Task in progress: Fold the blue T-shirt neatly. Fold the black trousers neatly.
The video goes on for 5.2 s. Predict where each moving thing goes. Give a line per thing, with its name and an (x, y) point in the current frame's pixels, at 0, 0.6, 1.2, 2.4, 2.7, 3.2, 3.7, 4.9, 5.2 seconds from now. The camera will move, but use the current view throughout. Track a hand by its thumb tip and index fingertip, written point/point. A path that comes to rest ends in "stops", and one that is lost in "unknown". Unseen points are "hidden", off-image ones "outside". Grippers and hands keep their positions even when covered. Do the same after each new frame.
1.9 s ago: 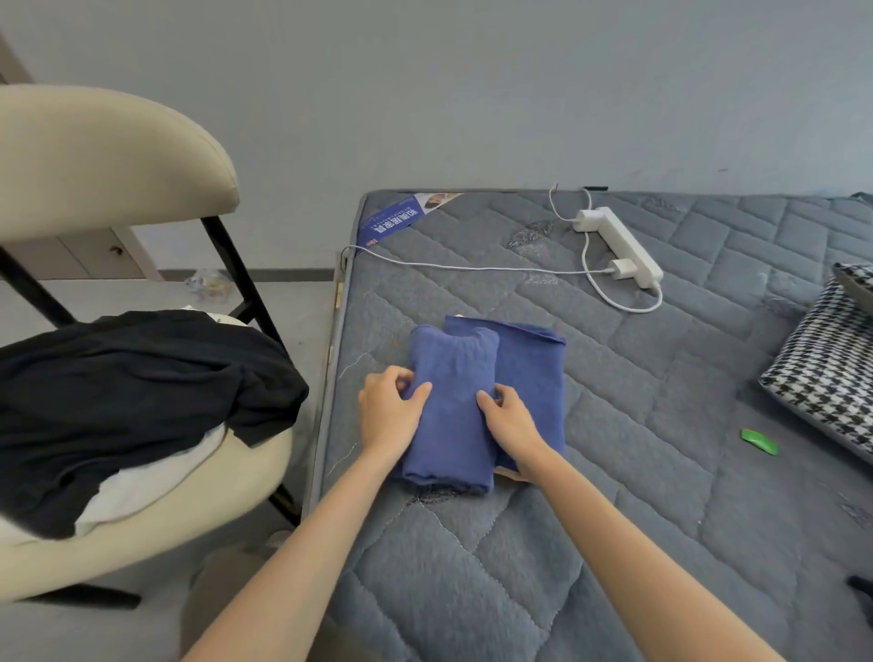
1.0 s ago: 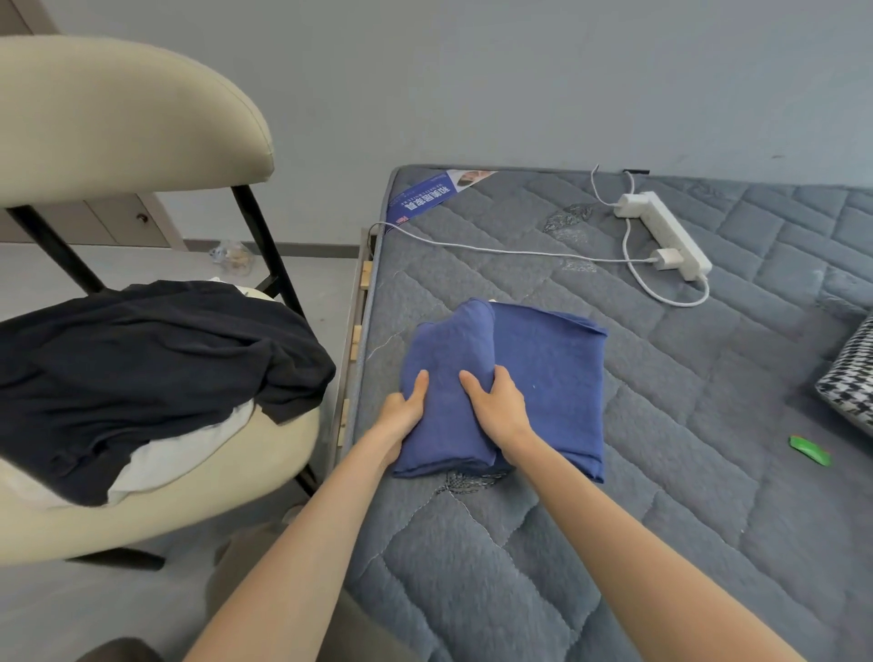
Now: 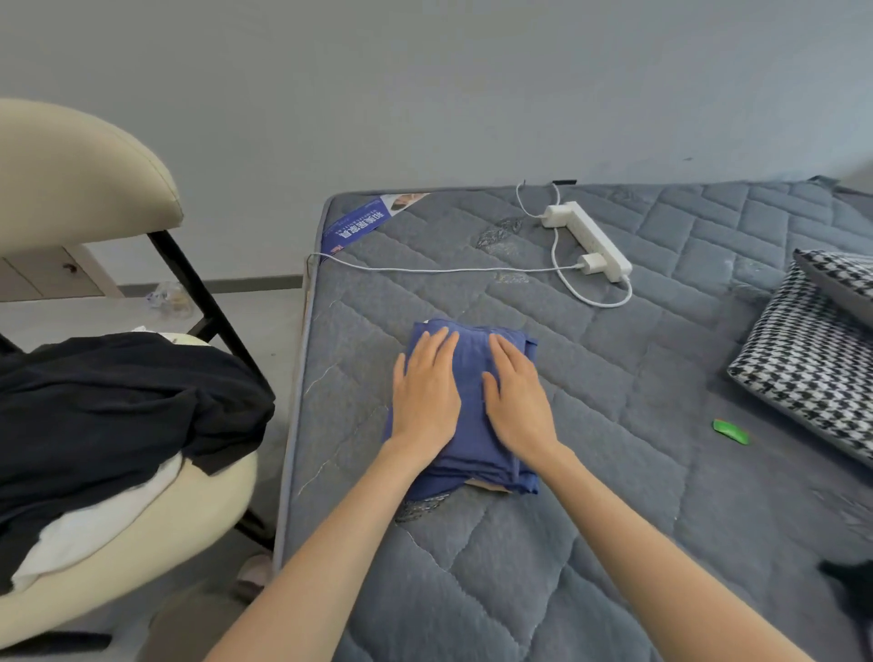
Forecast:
black shorts with yellow print: (116, 416) (116, 416) (116, 416) outside outside outside outside outside outside
left hand: (441, 362)/(445, 326) (444, 398)/(437, 366) (266, 403)/(265, 365) (4, 572)/outside outside outside outside outside unknown
right hand: (486, 372)/(495, 333) (466, 400)/(475, 366) (360, 361)/(350, 328) (87, 477)/(91, 475) outside outside outside outside unknown

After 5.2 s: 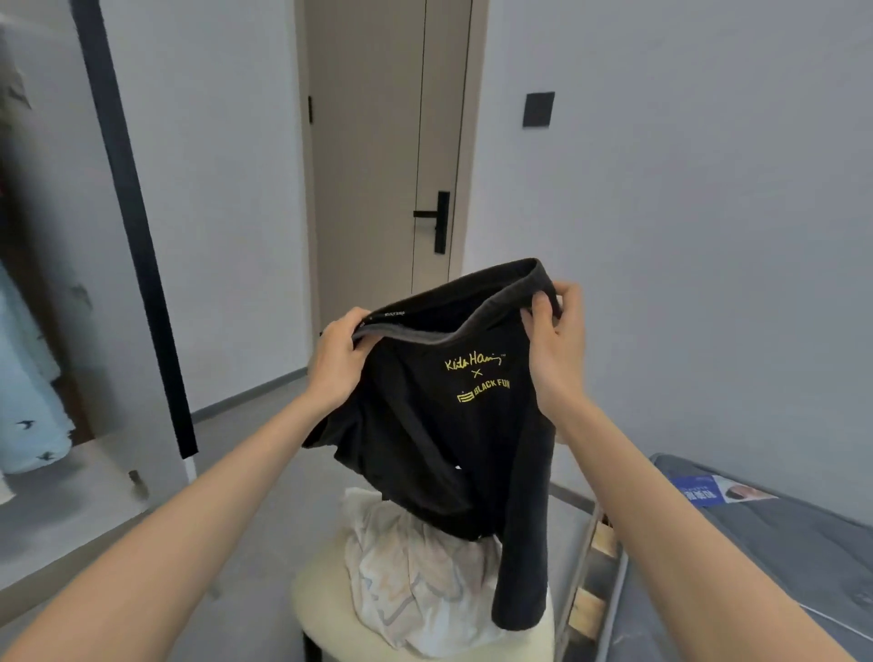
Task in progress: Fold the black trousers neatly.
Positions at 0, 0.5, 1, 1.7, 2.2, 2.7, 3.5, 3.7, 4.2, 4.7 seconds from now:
black shorts with yellow print: (457, 416) (263, 466) (29, 638) outside outside outside outside outside outside outside
left hand: (380, 328)/(383, 328) (97, 297)/(95, 304) outside outside outside outside outside outside outside outside
right hand: (538, 291)/(531, 290) (363, 215)/(354, 212) (111, 271)/(93, 283) (173, 346)/(157, 345) (240, 467)/(182, 450) (249, 479)/(234, 480) (181, 434)/(159, 425) (251, 439)/(227, 417) (224, 487)/(215, 489) (92, 614)/(94, 636)

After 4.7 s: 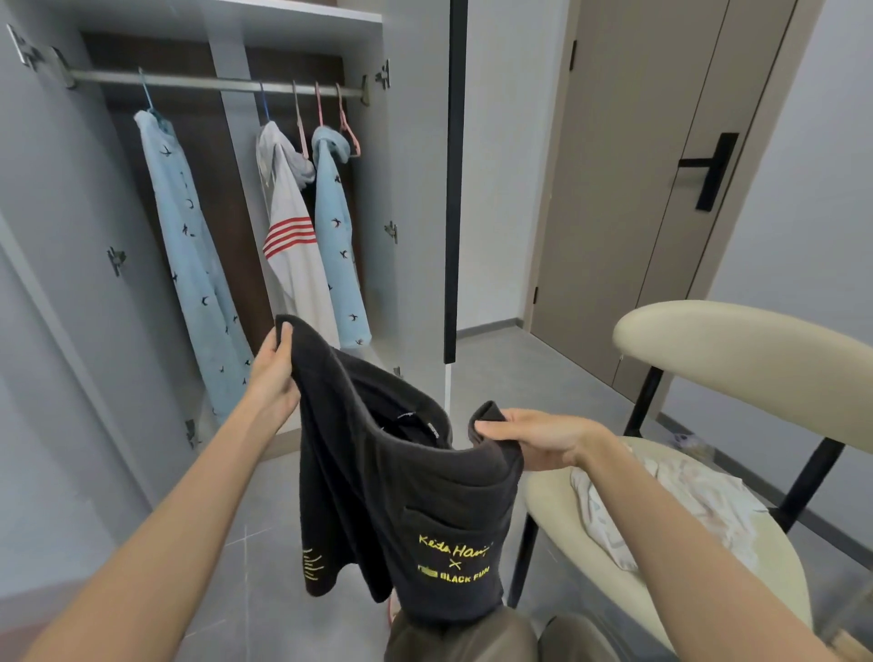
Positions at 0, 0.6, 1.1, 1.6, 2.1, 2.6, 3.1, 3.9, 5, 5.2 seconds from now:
black shorts with yellow print: (402, 491) (392, 485) (429, 482) (433, 491) (443, 499) (453, 495) (431, 463) (380, 454) (355, 483) (370, 484)
left hand: (289, 323)/(298, 318) (301, 339)/(292, 353) (406, 324)/(393, 335) (428, 327)/(444, 346) (456, 349)/(447, 337) (411, 329)/(403, 325) (380, 342)/(354, 332) (330, 342)/(286, 338) (310, 344)/(269, 344) (312, 365)/(271, 362)
right hand: (472, 425)/(474, 438) (507, 365)/(506, 382) (468, 322)/(468, 339) (465, 327)/(433, 345) (454, 324)/(431, 343) (476, 319)/(456, 332) (457, 261)/(444, 271) (445, 268)/(443, 285) (412, 354)/(414, 339) (409, 349)/(416, 336)

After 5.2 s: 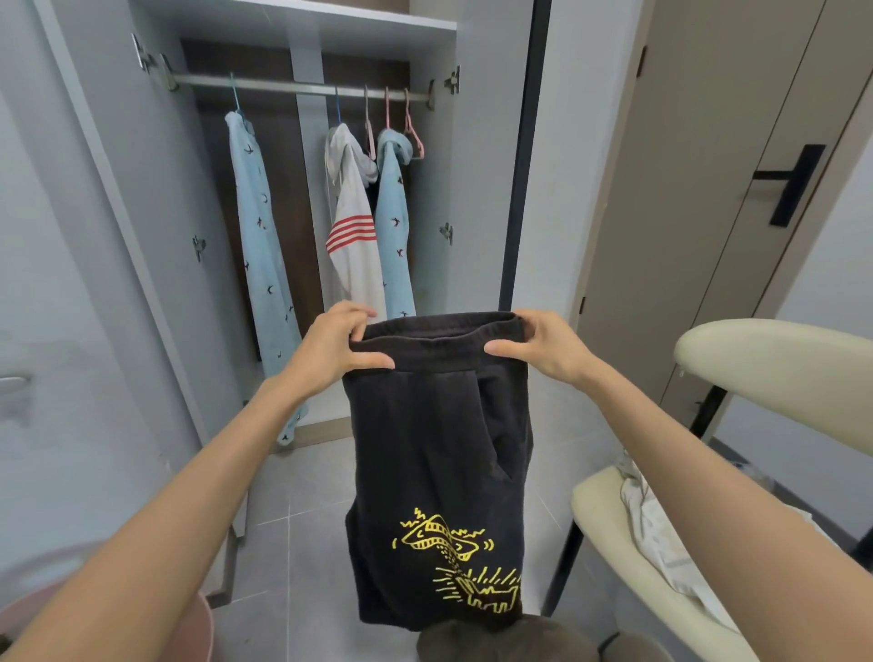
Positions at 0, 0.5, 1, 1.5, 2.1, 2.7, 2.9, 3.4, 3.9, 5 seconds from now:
black shorts with yellow print: (439, 471) (428, 449) (510, 372) outside outside outside hidden outside outside outside
left hand: (390, 354)/(355, 347) (405, 326)/(390, 309) (527, 252)/(510, 234) outside outside unknown
right hand: (483, 345)/(488, 333) (491, 322)/(493, 313) (609, 256)/(616, 250) outside outside unknown

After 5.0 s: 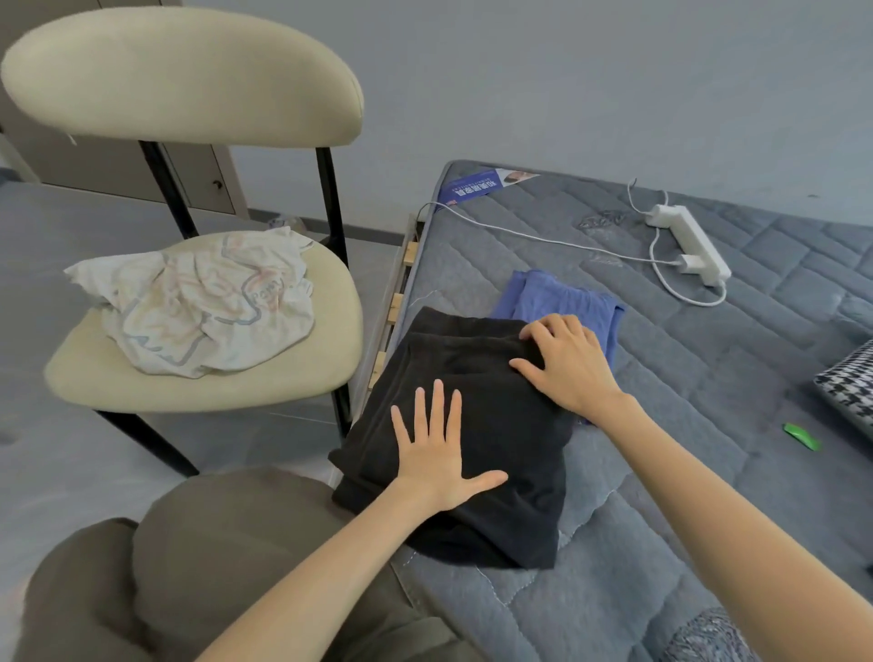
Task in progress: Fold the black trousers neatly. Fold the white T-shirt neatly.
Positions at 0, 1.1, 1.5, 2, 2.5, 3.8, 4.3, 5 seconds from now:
black shorts with yellow print: (471, 434) (468, 431) (467, 432) (471, 416) (503, 318) (532, 370) (550, 348) (550, 348)
left hand: (504, 467)/(450, 387) (420, 397)/(382, 387) (430, 407)/(385, 400) (432, 389)/(414, 382) (471, 253)/(447, 246) (526, 308)/(523, 284) (281, 290)/(279, 269) (179, 364)/(181, 333)
right hand: (513, 355)/(521, 337) (543, 399)/(578, 397) (523, 390)/(562, 379) (538, 368)/(556, 357) (621, 252)/(630, 250) (584, 319)/(589, 302) (399, 271)/(389, 255) (261, 343)/(264, 343)

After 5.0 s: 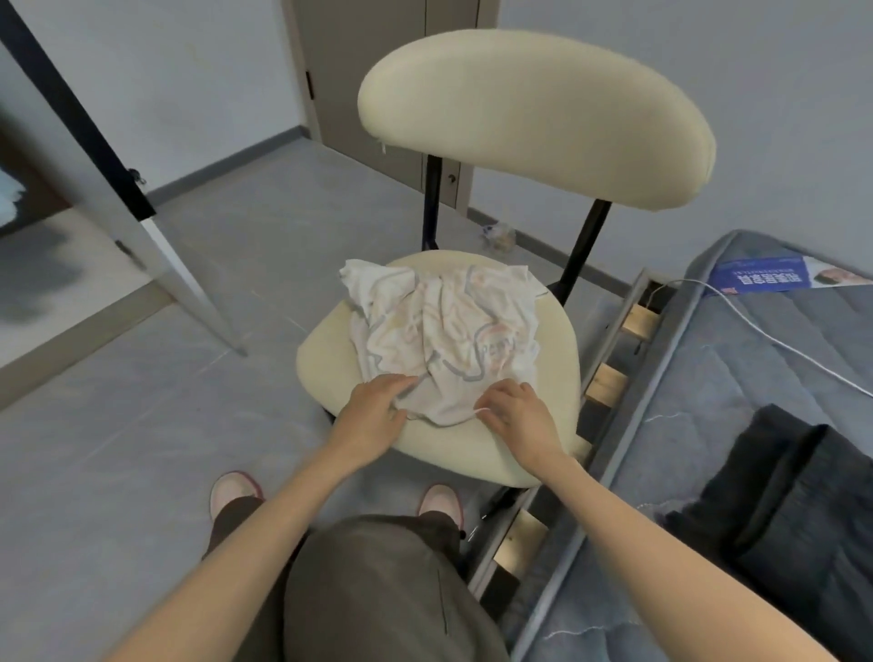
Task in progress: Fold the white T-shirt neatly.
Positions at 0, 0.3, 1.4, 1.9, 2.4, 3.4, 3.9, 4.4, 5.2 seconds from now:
white printed T-shirt: (443, 338) (439, 320) (426, 439) (457, 407) (435, 393) (473, 402) (518, 365) (445, 386) (406, 341)
left hand: (404, 407)/(414, 372) (439, 401)/(435, 350) (306, 186)/(304, 202) (398, 440)/(383, 336) (218, 274)/(257, 287) outside (470, 428)/(443, 390) (372, 207)/(399, 231) outside
right hand: (479, 410)/(479, 407) (490, 349)/(488, 352) (606, 75)/(632, 159) unknown

